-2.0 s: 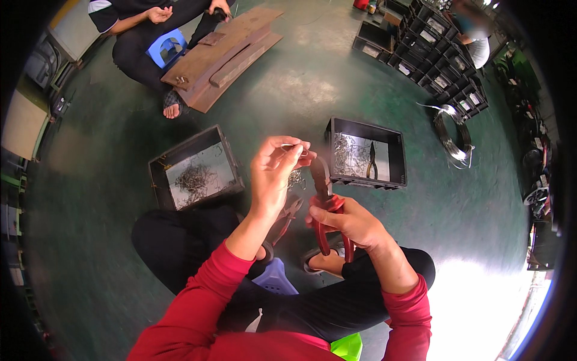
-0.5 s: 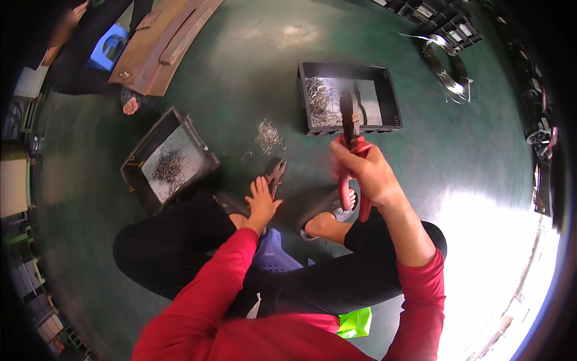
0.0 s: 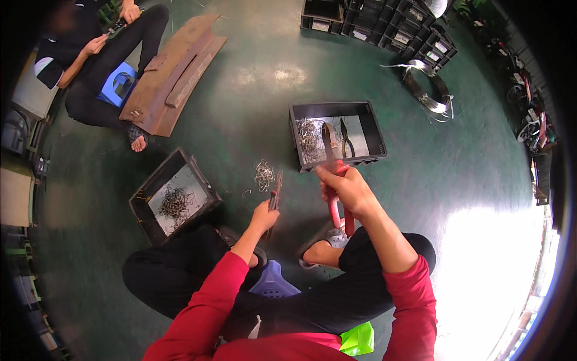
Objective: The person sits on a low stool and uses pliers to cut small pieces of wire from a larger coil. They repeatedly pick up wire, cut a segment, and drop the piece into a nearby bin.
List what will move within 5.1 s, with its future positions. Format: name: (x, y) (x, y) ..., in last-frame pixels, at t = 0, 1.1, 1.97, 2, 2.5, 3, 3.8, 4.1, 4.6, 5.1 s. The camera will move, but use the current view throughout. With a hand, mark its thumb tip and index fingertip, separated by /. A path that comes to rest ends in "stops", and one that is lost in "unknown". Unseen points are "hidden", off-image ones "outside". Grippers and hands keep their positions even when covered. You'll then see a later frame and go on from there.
red-handled cutting pliers: (334, 168) (323, 167) (335, 167) (336, 167) (340, 173) (330, 192) (316, 204) stops
red-and-black-handled pliers: (274, 199) (269, 175) (273, 191) (273, 192) (277, 201) (262, 217) (262, 217) hidden hidden hidden
small bent wire piece: hidden (295, 124) (295, 132) (295, 133) (292, 154) (290, 171) (281, 176) stops
left hand: (276, 213)/(275, 204) (270, 202)/(272, 182) (276, 219)/(285, 205) (277, 219)/(286, 205) (279, 217)/(271, 196) (268, 172)/(272, 163) (270, 181)/(281, 176) (272, 182)/(283, 175) (269, 183)/(275, 171) (271, 184)/(280, 179)
right hand: (317, 170)/(324, 187) (305, 170)/(318, 176) (333, 167)/(340, 157) (334, 168)/(341, 156) (324, 176)/(338, 181) (322, 198)/(334, 189) (305, 216)/(312, 209) (304, 216)/(314, 211) (306, 216)/(313, 211) (305, 213)/(314, 206)

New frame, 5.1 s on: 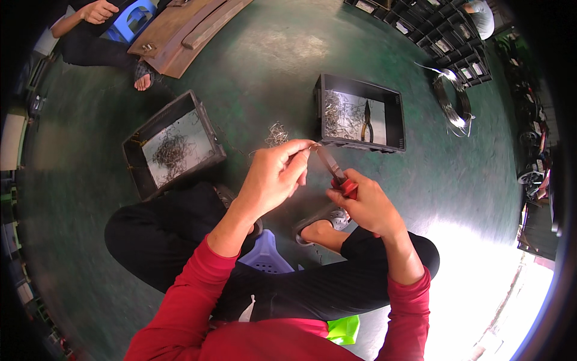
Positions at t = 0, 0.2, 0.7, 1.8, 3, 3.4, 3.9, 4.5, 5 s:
red-handled cutting pliers: (343, 184) (344, 183) (345, 184) (338, 185) (362, 158) (361, 155) (362, 156) (361, 159) (362, 161)
red-and-black-handled pliers: hidden hidden hidden hidden (292, 156) (313, 147) stops
small bent wire piece: (316, 145) (314, 149) (314, 149) (314, 145) hidden (349, 103) stops
left hand: (306, 153)/(315, 149) (306, 156)/(315, 154) (310, 158)/(319, 156) (306, 154)/(313, 140) (295, 177)/(294, 167) (314, 179)/(307, 137) (316, 181)/(310, 143) stops
right hand: (331, 193)/(339, 186) (333, 190)/(343, 183) (335, 185)/(344, 180) (325, 193)/(333, 190) (345, 164)/(352, 169) (345, 157)/(355, 161) (345, 159)/(352, 159) (347, 164)/(346, 160) (348, 162)/(348, 167)

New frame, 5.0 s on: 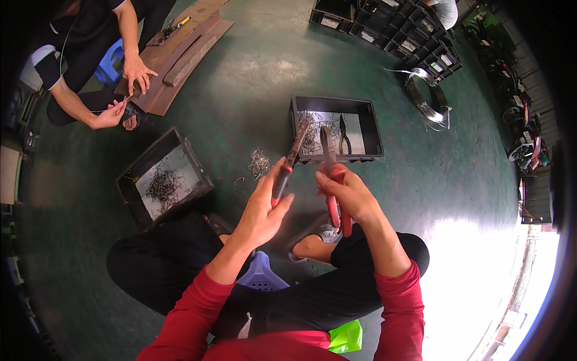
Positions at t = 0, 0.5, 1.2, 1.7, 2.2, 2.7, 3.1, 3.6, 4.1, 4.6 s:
red-handled cutting pliers: (333, 171) (337, 169) (342, 167) (345, 170) (380, 150) (375, 160) (349, 166) (327, 174) (318, 195) (315, 197)
red-and-black-handled pliers: (287, 168) (287, 175) (286, 179) (285, 173) (310, 185) (269, 209) (265, 213) stops
small bent wire piece: (315, 123) (313, 127) (313, 132) hidden hidden hidden hidden (297, 163) (286, 160) (286, 163)
left hand: (290, 196)/(281, 161) (294, 208)/(286, 174) (293, 215)/(289, 181) (290, 205)/(286, 171) (300, 214)/(304, 179) (269, 222)/(265, 200) (292, 164)/(298, 155) (292, 167)/(297, 162) (278, 163)/(284, 156) (278, 168)/(284, 160)
right hand: (318, 174)/(321, 180) (326, 172)/(343, 168) (341, 175)/(351, 161) (331, 174)/(338, 172) (360, 149)/(364, 147) (365, 151)/(365, 149) (333, 170)/(332, 164) (311, 182)/(311, 184) (304, 204)/(311, 194) (303, 206)/(309, 198)

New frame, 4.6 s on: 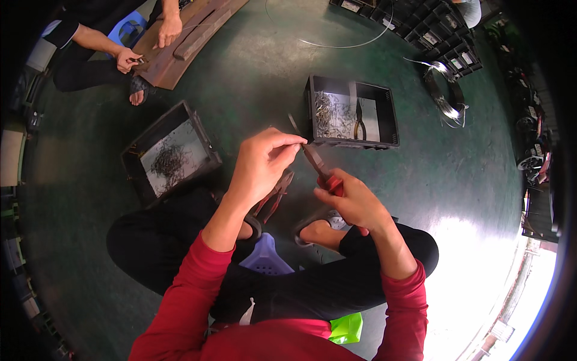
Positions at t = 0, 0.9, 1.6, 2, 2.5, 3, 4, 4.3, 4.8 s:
red-handled cutting pliers: (331, 182) (343, 169) (348, 158) (353, 151) (354, 147) (334, 151) (300, 148) (277, 160) (279, 155)
red-and-black-handled pliers: (275, 195) (275, 195) (284, 212) (257, 202) (207, 185) (147, 161) (118, 235) (126, 225) (145, 211)
small bent wire piece: (303, 143) (323, 123) hidden hidden (345, 92) hidden hidden (247, 109) (248, 103)
left hand: (295, 148)/(301, 141) (270, 214)/(268, 193) (267, 215)/(267, 215) (214, 225)/(212, 220) (158, 208)/(155, 200) (175, 176)/(168, 162) (232, 207)/(234, 168) (229, 208)/(230, 169) (234, 206)/(233, 169)
right hand: (318, 191)/(324, 183) (324, 172)/(327, 184) (330, 160)/(330, 165) (334, 155)/(335, 162) (335, 146)/(336, 154) (315, 152)/(322, 154) (273, 148)/(288, 141) (253, 166)/(277, 157) (256, 158)/(281, 146)

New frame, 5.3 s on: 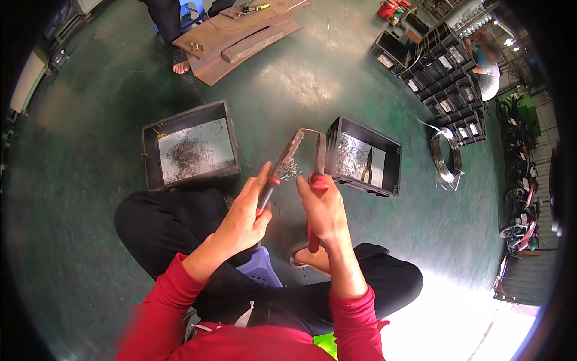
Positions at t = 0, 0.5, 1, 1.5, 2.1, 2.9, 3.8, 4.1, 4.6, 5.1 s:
red-handled cutting pliers: (318, 180) (322, 187) (333, 185) (356, 197) (352, 211) (405, 196) (395, 197) (371, 203) (349, 211) (346, 213)
red-and-black-handled pliers: (275, 179) (276, 177) (290, 181) (289, 210) (286, 222) stops
small bent wire piece: (311, 130) (313, 136) (324, 143) (328, 160) (332, 180) hidden hidden hidden hidden hidden
small bent wire piece: hidden hidden hidden hidden hidden hidden hidden (304, 155) (328, 172) (330, 176)
left hand: (265, 207)/(271, 163) (259, 205)/(266, 157) (287, 214)/(288, 176) (283, 228)/(280, 205) (332, 180)/(328, 182) (358, 160)/(354, 153) (243, 191)/(241, 187) (302, 159)/(307, 156) (326, 172)/(333, 170) (323, 175)/(331, 175)
right hand: (300, 179)/(310, 188) (305, 184)/(306, 199) (317, 179)/(318, 194) (353, 185)/(342, 197) (338, 217)/(342, 223) (397, 194)/(389, 188) (384, 199)/(379, 193) (361, 212)/(359, 199) (339, 221)/(338, 214) (336, 224)/(335, 217)

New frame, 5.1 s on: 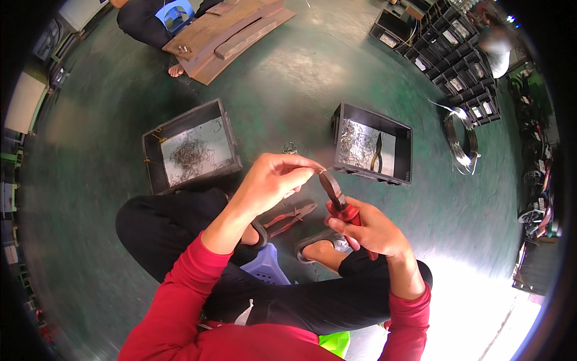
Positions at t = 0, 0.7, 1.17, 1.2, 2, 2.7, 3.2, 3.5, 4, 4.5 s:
red-handled cutting pliers: (343, 210) (352, 211) (352, 207) (352, 207) (328, 210) (344, 207) (345, 210) (344, 212) (352, 209) (352, 206)
small bent wire piece: (321, 171) (330, 181) (332, 178) (332, 178) (298, 151) (313, 163) (326, 171) (326, 171) (332, 179) (332, 178)
left hand: (311, 171)/(321, 171) (314, 186)/(328, 182) (317, 185)/(329, 179) (317, 185)/(329, 178) (300, 153)/(309, 148) (299, 151)/(307, 131) (312, 177)/(325, 171) (312, 177)/(327, 173) (317, 187)/(331, 178) (319, 185)/(332, 177)
right hand: (331, 223)/(332, 214) (336, 217)/(346, 213) (336, 208)/(347, 203) (336, 207)/(347, 202) (315, 218)/(305, 223) (327, 217)/(329, 216) (330, 219)/(335, 215) (329, 220)/(334, 217) (333, 215)/(345, 209) (335, 207)/(345, 201)

